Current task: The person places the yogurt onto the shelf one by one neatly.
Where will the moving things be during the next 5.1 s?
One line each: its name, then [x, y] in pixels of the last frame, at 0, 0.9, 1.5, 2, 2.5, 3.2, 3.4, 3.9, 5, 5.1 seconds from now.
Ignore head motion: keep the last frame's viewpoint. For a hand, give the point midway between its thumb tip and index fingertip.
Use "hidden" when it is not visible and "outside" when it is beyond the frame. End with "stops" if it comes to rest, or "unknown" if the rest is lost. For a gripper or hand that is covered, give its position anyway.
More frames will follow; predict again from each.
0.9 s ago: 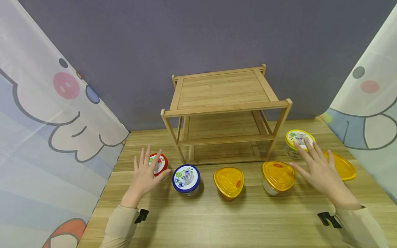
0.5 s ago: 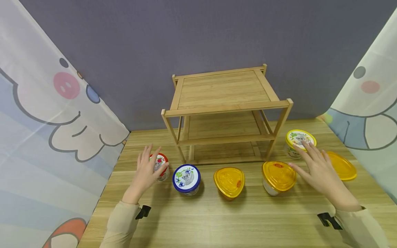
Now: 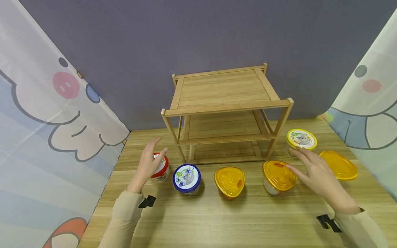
left hand: [162, 144] [165, 128] [168, 125] stops
right hand: [292, 160] [289, 165] [285, 168] [282, 173] [279, 181] [277, 179] [275, 177] [275, 174] [283, 180] [282, 180]

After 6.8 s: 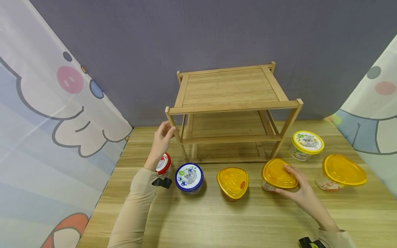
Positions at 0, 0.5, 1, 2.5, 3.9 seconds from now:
peach yogurt cup with orange triangular lid: [279, 176] [279, 176] [278, 176] [272, 151] [242, 117]
right hand: [285, 181] [284, 183] [285, 182] [278, 155] [246, 116]

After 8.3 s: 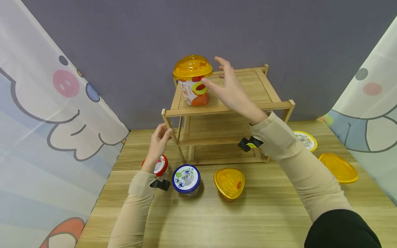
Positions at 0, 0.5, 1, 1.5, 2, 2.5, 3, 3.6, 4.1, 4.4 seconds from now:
right hand: [209, 64] [216, 87] [223, 111] [224, 138] [227, 158] [224, 183] [229, 190] [231, 191] [228, 187] [227, 185]

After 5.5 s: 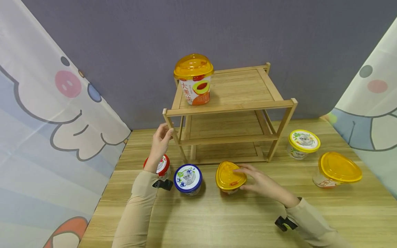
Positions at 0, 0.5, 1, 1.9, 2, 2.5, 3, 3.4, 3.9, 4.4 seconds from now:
right hand: [239, 184] [241, 179] [233, 180] [233, 182] [234, 181] [238, 180] [236, 175] stops

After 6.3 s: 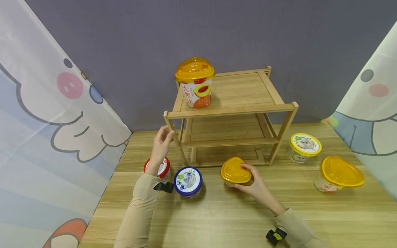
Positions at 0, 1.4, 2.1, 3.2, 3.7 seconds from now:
peach yogurt cup with orange triangular lid: [236, 174] [240, 164] [248, 148] [263, 103] [262, 84]
right hand: [239, 178] [246, 168] [256, 151] [277, 96] [276, 73]

